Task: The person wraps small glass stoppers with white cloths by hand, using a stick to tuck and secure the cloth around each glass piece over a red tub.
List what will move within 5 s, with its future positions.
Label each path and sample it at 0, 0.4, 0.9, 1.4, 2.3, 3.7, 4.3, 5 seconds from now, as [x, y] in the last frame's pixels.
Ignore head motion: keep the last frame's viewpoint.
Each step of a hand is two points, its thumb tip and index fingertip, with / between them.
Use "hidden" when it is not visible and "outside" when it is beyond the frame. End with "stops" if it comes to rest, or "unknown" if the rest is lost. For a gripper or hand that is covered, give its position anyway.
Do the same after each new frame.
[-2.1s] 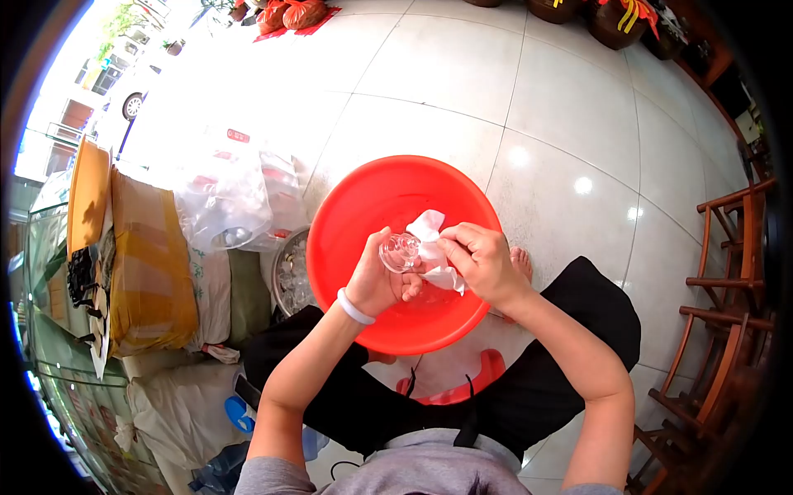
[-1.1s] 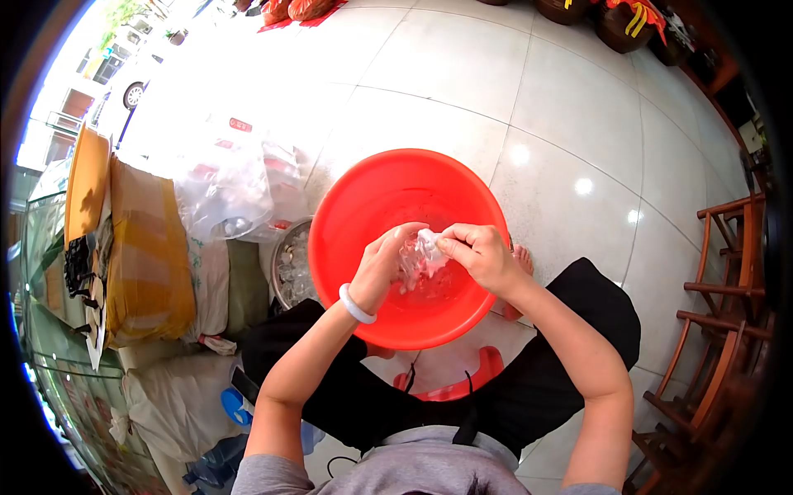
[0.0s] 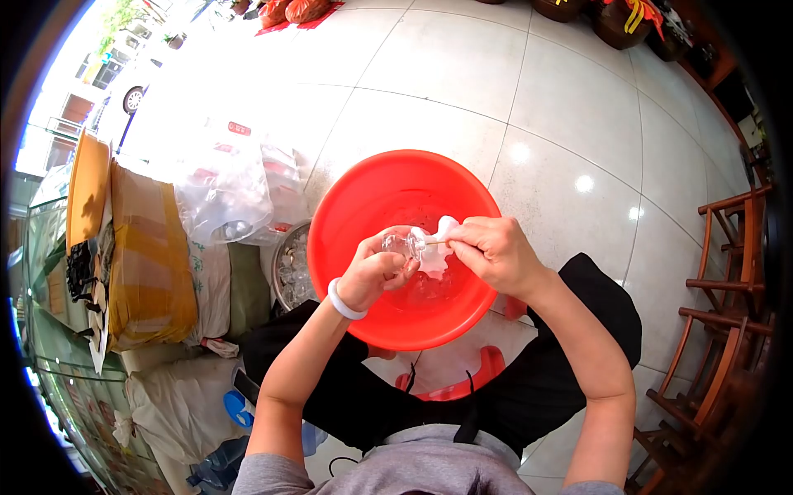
white cloth: [434, 250] [441, 267] [433, 273] [441, 258] [437, 260] [435, 279] [432, 276] [432, 266]
left hand: [399, 260]/[416, 235] [401, 239]/[432, 242] [393, 236]/[431, 240] [396, 233]/[424, 249] [387, 228]/[413, 244] [392, 231]/[415, 251] [386, 232]/[408, 255] [378, 224]/[408, 248]
right hand: [458, 244]/[452, 239] [450, 257]/[441, 254] [439, 252]/[433, 258] [454, 249]/[451, 247] [455, 249]/[452, 247] [441, 254]/[434, 259] [431, 263]/[428, 262] [445, 252]/[437, 251]

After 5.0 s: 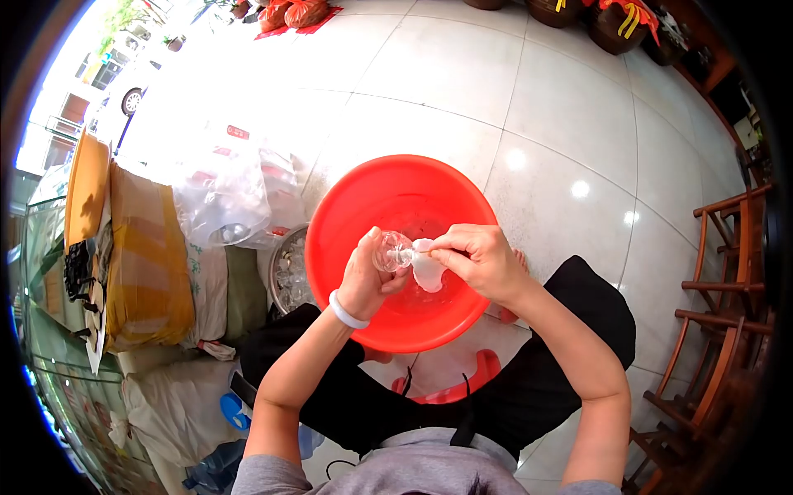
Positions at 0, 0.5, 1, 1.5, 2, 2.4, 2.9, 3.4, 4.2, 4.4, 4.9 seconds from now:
small clear glass piece: [393, 251] [396, 258] [396, 256] [395, 256] [403, 241] [401, 250] [404, 252] [404, 251] [401, 248] [412, 257] [398, 251]
white cloth: [428, 267] [428, 278] [428, 259] [423, 281] [429, 278] [424, 283] [423, 291] [436, 280] [434, 255] [443, 276] [417, 286]
thin wooden stick: [425, 252] hidden hidden hidden [435, 250] [432, 261] hidden hidden [442, 250] [436, 256] [435, 251]
left hand: [375, 227]/[404, 250] [379, 235]/[405, 258] [379, 232]/[404, 247] [381, 235]/[405, 245] [389, 236]/[402, 217] [405, 272]/[410, 228] [412, 280]/[410, 227] [415, 276]/[412, 228] [414, 277]/[410, 224] [421, 285]/[419, 234] [409, 277]/[405, 225]
right hand: [441, 254]/[433, 252] [429, 260]/[422, 263] [431, 258]/[425, 255] [429, 255]/[421, 264] [435, 257]/[426, 254] [437, 268]/[430, 262] [442, 252]/[429, 255] [447, 258]/[439, 254] [463, 258]/[455, 251] [454, 261]/[450, 255] [437, 250]/[426, 255]

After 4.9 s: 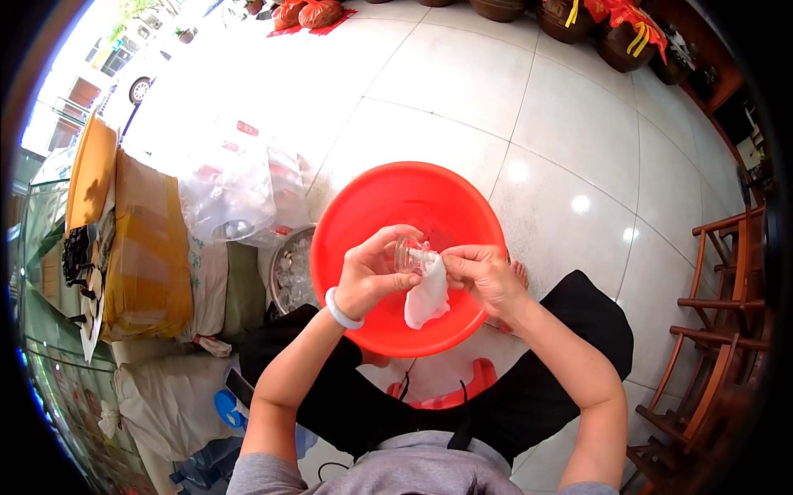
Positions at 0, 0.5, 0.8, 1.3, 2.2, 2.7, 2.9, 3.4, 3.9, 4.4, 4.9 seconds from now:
small clear glass piece: [410, 256] [407, 250] [415, 265] [409, 257] [419, 272] [413, 269] [416, 270] [418, 258] [410, 253] [411, 255] [417, 266]
white cloth: [426, 291] [440, 265] [442, 284] [424, 291] [448, 294] [436, 292] [441, 292] [447, 273] [447, 273] [446, 273] [438, 300]
thin wooden stick: [446, 257] [446, 252] [440, 265] [441, 267] [443, 271] [442, 266] [441, 264] [455, 257] [463, 250] [455, 257] [443, 262]
left hand: [419, 282]/[418, 231] [420, 278]/[417, 225] [425, 294]/[428, 241] [424, 285]/[418, 233] [421, 299]/[429, 250] [419, 296]/[421, 247] [422, 298]/[425, 246] [423, 282]/[419, 239] [416, 281]/[412, 231] [418, 285]/[414, 238] [424, 289]/[423, 247]
right hand: [447, 257]/[436, 262] [461, 253]/[453, 251] [454, 272]/[447, 268] [447, 264]/[431, 269] [457, 276]/[452, 279] [450, 273]/[440, 275] [455, 269]/[449, 271] [468, 259]/[462, 260] [486, 252]/[482, 252] [479, 259]/[474, 261] [459, 264]/[451, 267]

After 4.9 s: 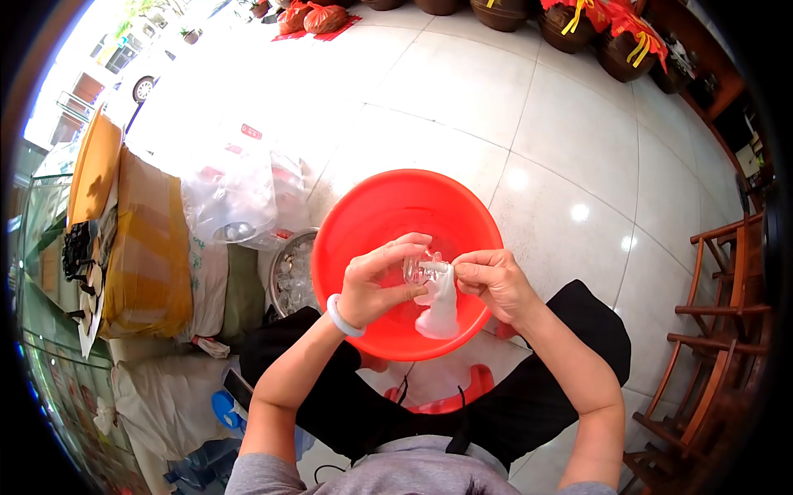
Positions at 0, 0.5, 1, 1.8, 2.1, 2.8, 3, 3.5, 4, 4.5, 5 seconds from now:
small clear glass piece: [419, 270] [411, 263] [410, 264] [414, 272] [413, 269] [416, 270] [414, 271] [414, 274] [413, 278] [418, 263] [407, 258]
white cloth: [439, 303] [443, 277] [447, 283] [437, 285] [434, 305] [437, 287] [428, 296] [446, 298] [447, 296] [451, 273] [448, 270]
thin wooden stick: [444, 266] [459, 258] [452, 264] [440, 269] hidden hidden hidden [440, 270] [444, 265] [447, 259] [463, 249]
left hand: [425, 292]/[425, 251] [416, 289]/[414, 244] [417, 292]/[415, 247] [416, 296]/[420, 256] [417, 294]/[414, 248] [416, 289]/[419, 249] [417, 287]/[419, 251] [418, 301]/[421, 250] [414, 299]/[422, 258] [422, 291]/[420, 240] [414, 284]/[413, 232]
right hand: [459, 268]/[451, 271] [481, 260]/[475, 263] [465, 267]/[454, 271] [449, 274]/[442, 273] [453, 263]/[439, 270] [449, 266]/[436, 270] [446, 268]/[434, 274] [452, 275]/[445, 277] [446, 285]/[439, 285] [463, 263]/[461, 258] [491, 252]/[486, 250]

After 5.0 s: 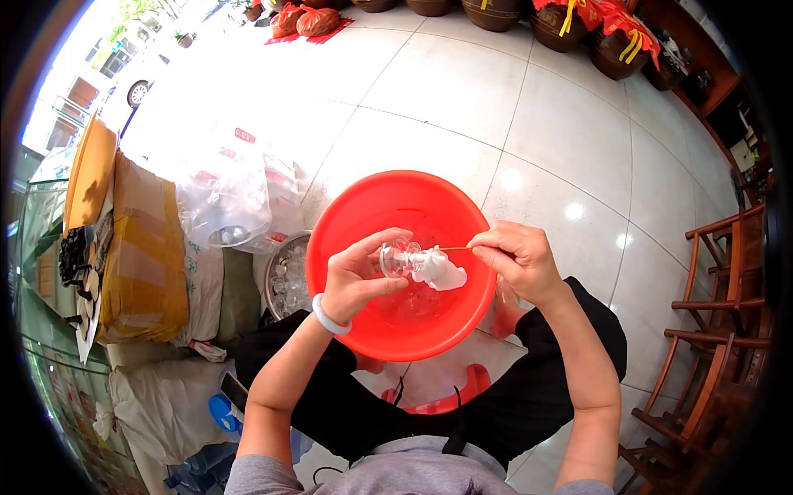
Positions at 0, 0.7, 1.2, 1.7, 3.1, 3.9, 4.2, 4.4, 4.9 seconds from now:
white cloth: [439, 270] [439, 269] [432, 259] [432, 250] [458, 277] [431, 265] [426, 272] [427, 280] [420, 286]
thin wooden stick: [454, 249] [447, 265] [436, 267] [437, 265] [439, 261] [436, 259] [436, 267] [432, 267] hidden
right hand: [481, 251]/[476, 249] [467, 264]/[462, 262] [454, 266]/[448, 266] [451, 268]/[445, 264] [460, 262]/[453, 261] [465, 262]/[454, 259] [456, 268]/[446, 264] [451, 270]/[442, 266] [438, 269]/[429, 271]

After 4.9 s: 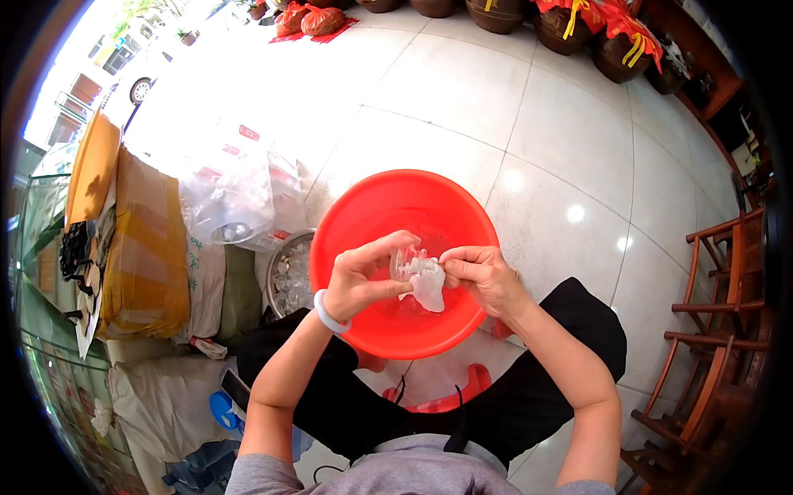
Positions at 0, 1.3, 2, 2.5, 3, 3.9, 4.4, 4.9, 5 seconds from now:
small clear glass piece: [408, 264] [413, 262] [409, 263] [405, 257] [403, 260] [405, 255] [390, 253] stops
white cloth: [426, 283] [439, 265] [426, 284] [426, 274] [426, 278] [431, 279] [453, 267] [431, 264] [426, 250]
thin wooden stick: hidden [440, 260] [444, 257] [447, 255] [446, 259] [420, 260] [440, 238] [430, 243] [432, 247]
left hand: [409, 291]/[413, 241] [415, 288]/[416, 243] [410, 287]/[412, 247] [409, 281]/[410, 244] [408, 286]/[410, 245] [411, 277]/[406, 235] [384, 269]/[388, 228] [386, 281]/[389, 230] [387, 280]/[389, 229]
right hand: [444, 267]/[435, 269] [456, 262]/[450, 257] [448, 265]/[438, 267] [473, 256]/[468, 256] [467, 263]/[462, 260] [435, 262]/[428, 263] [456, 244]/[447, 250] [454, 249]/[448, 249] [455, 253]/[451, 252]

